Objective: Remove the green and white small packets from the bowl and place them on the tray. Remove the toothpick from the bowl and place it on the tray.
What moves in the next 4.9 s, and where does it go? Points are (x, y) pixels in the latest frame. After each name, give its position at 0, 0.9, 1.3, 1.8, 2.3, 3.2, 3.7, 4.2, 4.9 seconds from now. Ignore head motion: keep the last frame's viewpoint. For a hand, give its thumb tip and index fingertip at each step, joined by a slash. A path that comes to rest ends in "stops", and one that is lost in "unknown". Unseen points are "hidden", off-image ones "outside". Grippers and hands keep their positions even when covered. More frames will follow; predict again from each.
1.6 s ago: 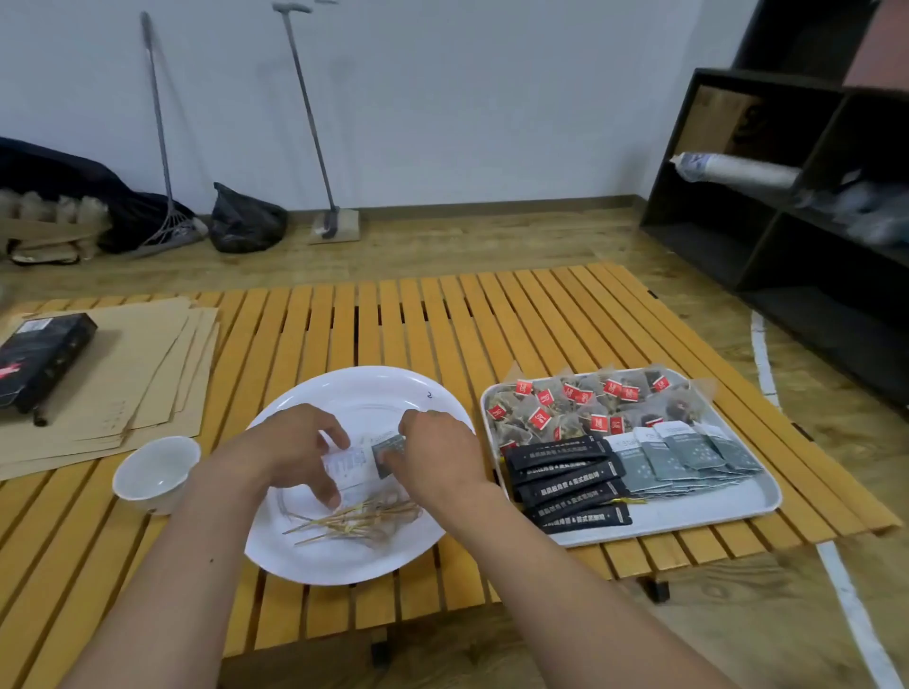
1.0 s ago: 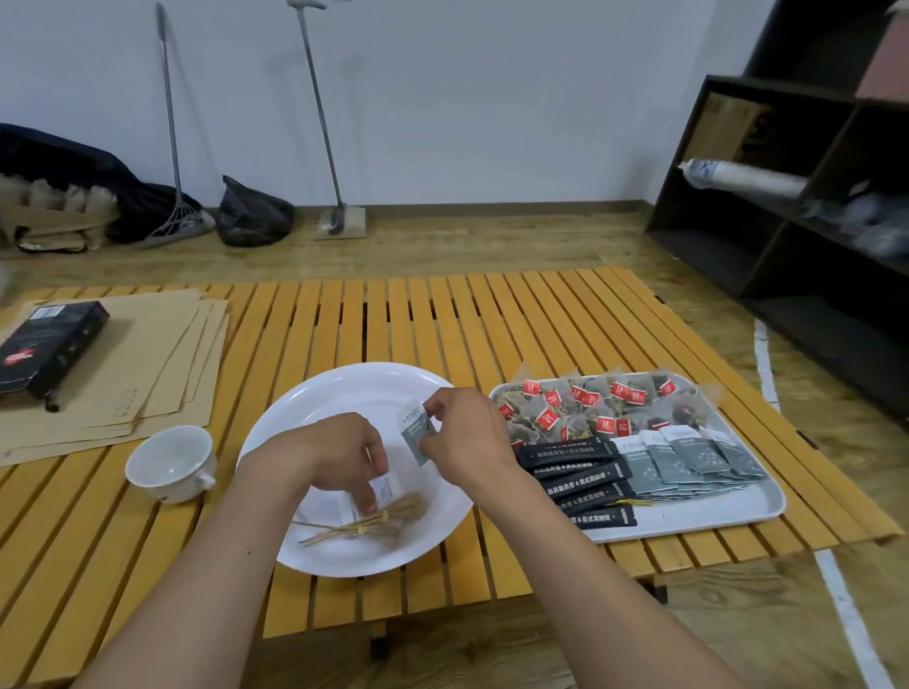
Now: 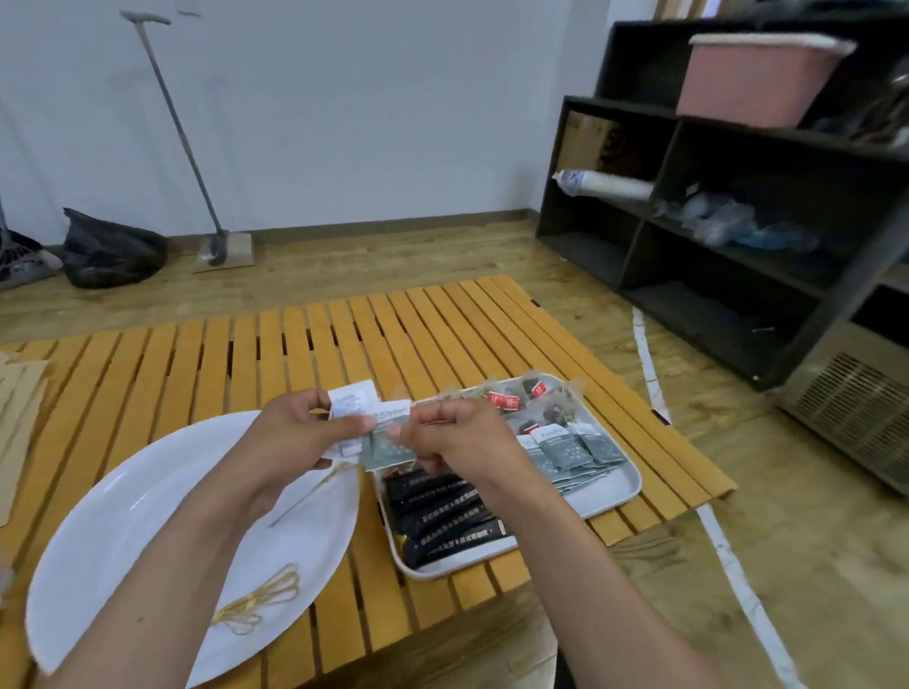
green and white packet: (386, 436) (530, 457) hidden hidden hidden hidden hidden hidden hidden
green and white packet: (354, 402) (458, 428) (485, 432) (477, 418) (542, 436) hidden hidden hidden hidden
green and white packet: (342, 445) (441, 465) (451, 461) (462, 451) (448, 437) (488, 438) (535, 431) (530, 454) (545, 455)
bunch of looped toothpicks: (253, 604) (253, 604) (253, 604) (253, 604) (253, 604) (253, 604) (253, 604) (253, 604) (174, 630)
single looped toothpick: (313, 492) (316, 489) (318, 488) (301, 504) (304, 500) (314, 490) (294, 509) (309, 494) (325, 478)
left hand: (376, 418)/(361, 414) (451, 435)/(453, 419) (474, 441)/(464, 416) (457, 420)/(477, 422) (443, 432)/(454, 406) (456, 420)/(475, 413) (451, 421)/(447, 410) (424, 428)/(421, 432) (278, 521)/(289, 522)
right hand: (390, 436)/(403, 429) (529, 448)/(543, 446) (495, 430)/(502, 429) (480, 427)/(484, 437) (548, 427)/(559, 421) (497, 449)/(503, 421) (547, 419)/(556, 423) (547, 445)/(553, 443) (228, 611)/(257, 570)

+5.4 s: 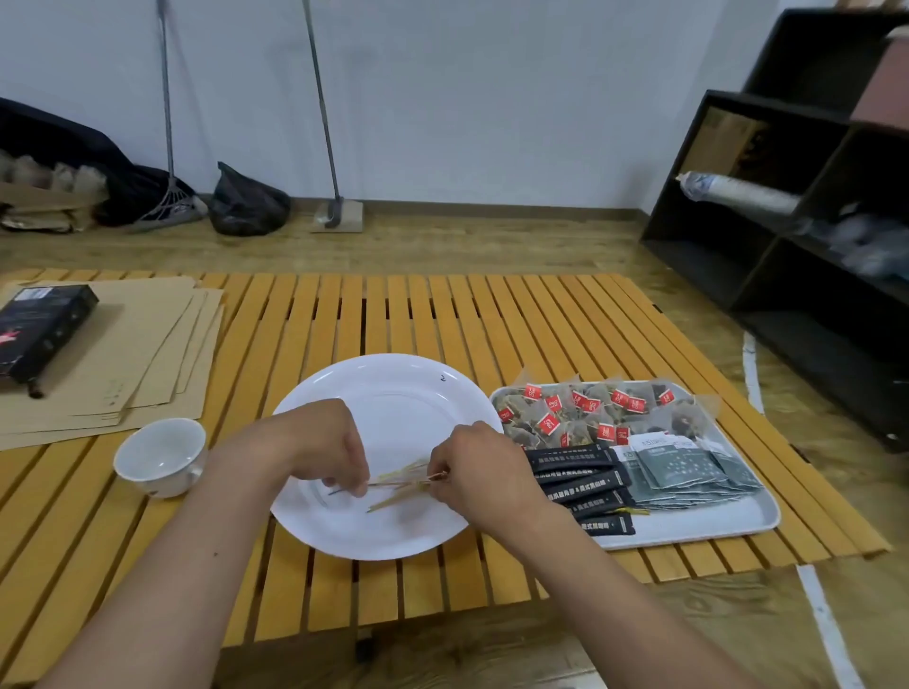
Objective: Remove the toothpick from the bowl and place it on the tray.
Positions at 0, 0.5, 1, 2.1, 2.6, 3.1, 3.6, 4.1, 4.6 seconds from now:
bunch of looped toothpicks: (402, 483) (416, 476) (505, 440) (642, 470) (659, 477) (656, 467) (665, 474) (670, 523) (682, 526)
left hand: (364, 495)/(367, 490) (395, 505)/(394, 490) (482, 467)/(473, 458) (607, 494)/(595, 486) (625, 506)/(611, 491) (624, 497)/(611, 485) (635, 506)/(623, 488) (638, 491)/(628, 479) (668, 506)/(653, 493)
right hand: (432, 473)/(425, 470) (437, 471)/(433, 453) (551, 413)/(552, 412) (675, 479)/(677, 474) (689, 486)/(687, 476) (702, 522)/(705, 515) (694, 464)/(694, 469) (730, 515)/(728, 517) (719, 460)/(717, 459)

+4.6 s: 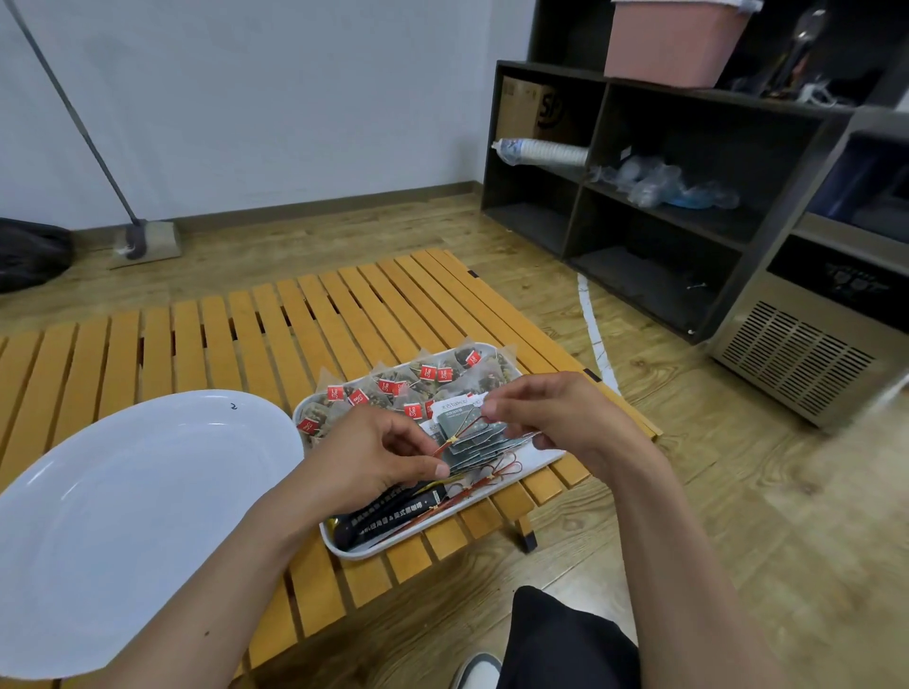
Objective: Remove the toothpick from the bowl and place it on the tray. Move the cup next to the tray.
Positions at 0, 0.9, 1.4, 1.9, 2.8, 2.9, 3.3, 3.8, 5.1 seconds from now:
white rectangular tray of tea packets: (423, 448) (423, 448) (435, 439) (419, 336) (390, 287) stops
small white cup: outside outside outside outside outside outside outside outside (258, 323)
left hand: (449, 471)/(440, 461) (450, 457)/(422, 462) (401, 531)/(361, 505) (386, 392)/(368, 381) (248, 341)/(232, 334) (154, 374)/(135, 367) outside outside (244, 363)/(228, 362)
right hand: (486, 411)/(490, 409) (543, 434)/(550, 423) (524, 469)/(555, 445) (489, 358)/(509, 356) (343, 313)/(347, 311) (238, 353)/(242, 349) outside outside (290, 320)/(298, 311)

